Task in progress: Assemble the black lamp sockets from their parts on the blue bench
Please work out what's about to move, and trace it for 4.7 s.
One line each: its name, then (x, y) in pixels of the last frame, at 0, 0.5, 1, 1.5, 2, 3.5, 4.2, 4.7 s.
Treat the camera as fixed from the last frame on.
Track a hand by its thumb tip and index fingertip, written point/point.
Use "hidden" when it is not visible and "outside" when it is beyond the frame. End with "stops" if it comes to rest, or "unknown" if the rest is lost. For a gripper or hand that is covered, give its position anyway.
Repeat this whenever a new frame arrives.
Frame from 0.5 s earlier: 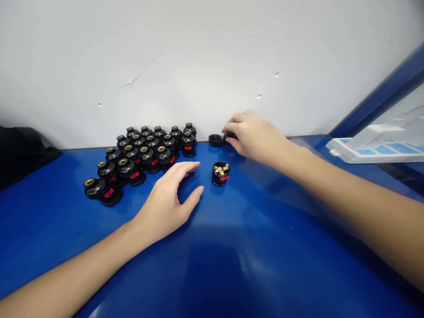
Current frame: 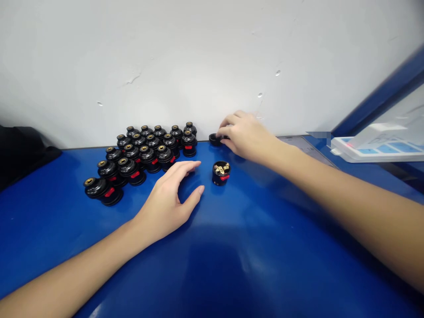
black socket body with red switch: (221, 173) (221, 173) (222, 174) (216, 185) (212, 181) (214, 189) stops
black threaded ring: (215, 138) (230, 149) (241, 178) (241, 178) (238, 176) (230, 187) (231, 189) (231, 191)
left hand: (200, 187)/(203, 165) (201, 187)/(204, 166) (203, 190)/(206, 168) (209, 195)/(212, 174) (207, 190)/(206, 175) (214, 201)/(214, 182) (212, 199)/(214, 182) (210, 189)/(208, 174)
right hand: (223, 138)/(218, 139) (235, 154)/(231, 158) (222, 186)/(220, 165) (226, 193)/(219, 171) (238, 183)/(229, 171) (229, 202)/(226, 182) (229, 204)/(229, 184) (229, 205)/(230, 186)

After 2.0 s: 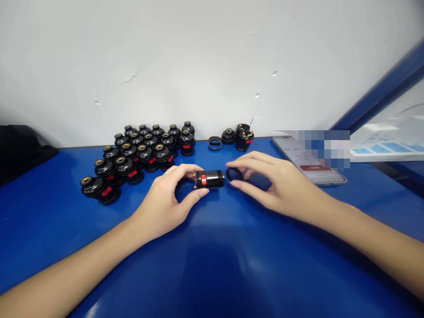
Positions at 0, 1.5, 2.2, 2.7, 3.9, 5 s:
black socket body with red switch: (209, 179) (211, 187) (212, 188) stops
black threaded ring: (235, 175) (226, 186) (228, 187) (227, 189) stops
left hand: (204, 189)/(204, 174) (210, 199)/(211, 181) (209, 197)/(211, 180) (207, 188)/(205, 173) (209, 192)/(206, 172) (209, 194)/(207, 170)
right hand: (235, 182)/(227, 170) (226, 200)/(223, 180) (226, 202)/(225, 183) (226, 203)/(227, 184) stops

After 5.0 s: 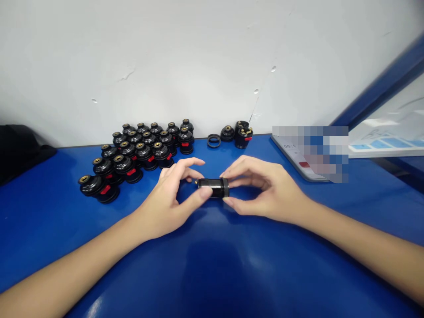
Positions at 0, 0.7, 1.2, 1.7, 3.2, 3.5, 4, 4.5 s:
left hand: (207, 190)/(205, 167) (214, 200)/(201, 157) (208, 193)/(203, 163) (210, 195)/(203, 163) (210, 200)/(204, 162) (205, 184)/(205, 167) (209, 198)/(203, 162) (212, 199)/(203, 162)

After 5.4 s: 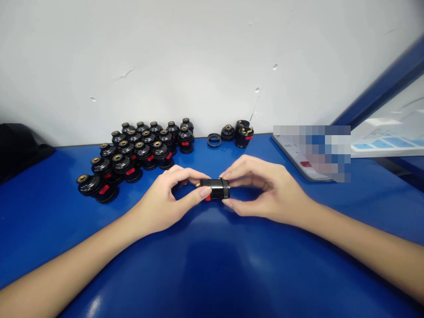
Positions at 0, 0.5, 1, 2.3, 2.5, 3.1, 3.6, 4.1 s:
black socket body with red switch: (213, 189) (212, 190) (212, 186) (216, 191) (216, 191) (216, 191) (217, 197) (226, 172)
black threaded ring: (226, 189) (226, 189) (214, 199) (215, 203) (215, 203) (215, 203) (216, 209) (237, 177)
black domed socket cap: (228, 131) (228, 131) (228, 131) (227, 132) (226, 127) (214, 175) (203, 183) (194, 172)
left hand: (211, 190)/(212, 184) (211, 194)/(211, 181) (210, 194)/(210, 171) (195, 184)/(205, 169) (192, 181)/(199, 167) (193, 187)/(197, 160) (200, 191)/(210, 174) (198, 178)/(198, 166)
right hand: (227, 203)/(223, 184) (225, 204)/(226, 185) (219, 202)/(225, 183) (228, 127)/(227, 130) (230, 125)/(224, 126) (233, 178)/(219, 163) (215, 213)/(213, 168) (228, 184)/(220, 164)

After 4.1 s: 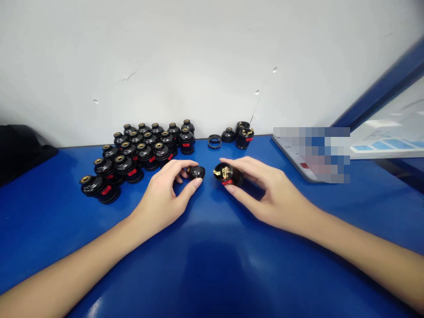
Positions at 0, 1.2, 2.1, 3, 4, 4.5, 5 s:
black socket body with red switch: (227, 174) (218, 184) (219, 183) (218, 187) (218, 181) (210, 187) (217, 171)
black threaded ring: (238, 178) (231, 182) (232, 182) (231, 185) (231, 181) (210, 196) (217, 178)
black domed socket cap: (195, 173) (200, 184) (202, 182) (201, 186) (200, 180) (210, 178) (217, 161)
left hand: (199, 179)/(199, 168) (208, 196)/(209, 174) (209, 192)/(208, 173) (209, 192)/(209, 178) (206, 190)/(206, 170) (210, 192)/(208, 167) (209, 195)/(205, 165)
right hand: (229, 186)/(221, 166) (223, 193)/(221, 176) (224, 193)/(222, 176) (223, 198)/(221, 181) (221, 196)/(222, 177) (229, 194)/(216, 173) (233, 187)/(215, 162)

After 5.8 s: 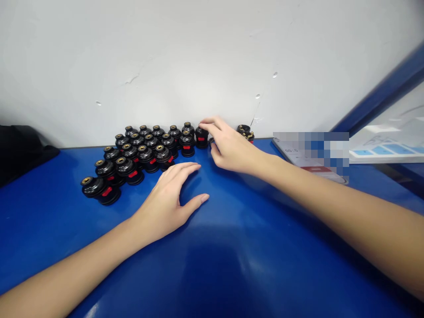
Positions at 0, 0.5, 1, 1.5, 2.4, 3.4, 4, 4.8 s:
black socket body with red switch: (247, 137) (247, 137) (240, 148) (205, 182) (206, 184) (207, 188) (205, 187) (209, 192)
black threaded ring: (215, 143) (215, 143) (215, 143) (215, 143) (214, 165) (221, 171) (222, 186) (225, 192)
left hand: (205, 194)/(203, 168) (206, 194)/(202, 168) (206, 194)/(204, 168) (205, 194)/(205, 173) (206, 197)/(207, 182) (207, 199)/(212, 178) (208, 196)/(207, 180) (214, 207)/(217, 190)
right hand: (215, 145)/(198, 126) (231, 142)/(225, 123) (238, 161)/(232, 137) (228, 191)/(195, 171) (230, 179)/(213, 172) (227, 175)/(213, 163) (224, 202)/(219, 180) (222, 210)/(222, 184)

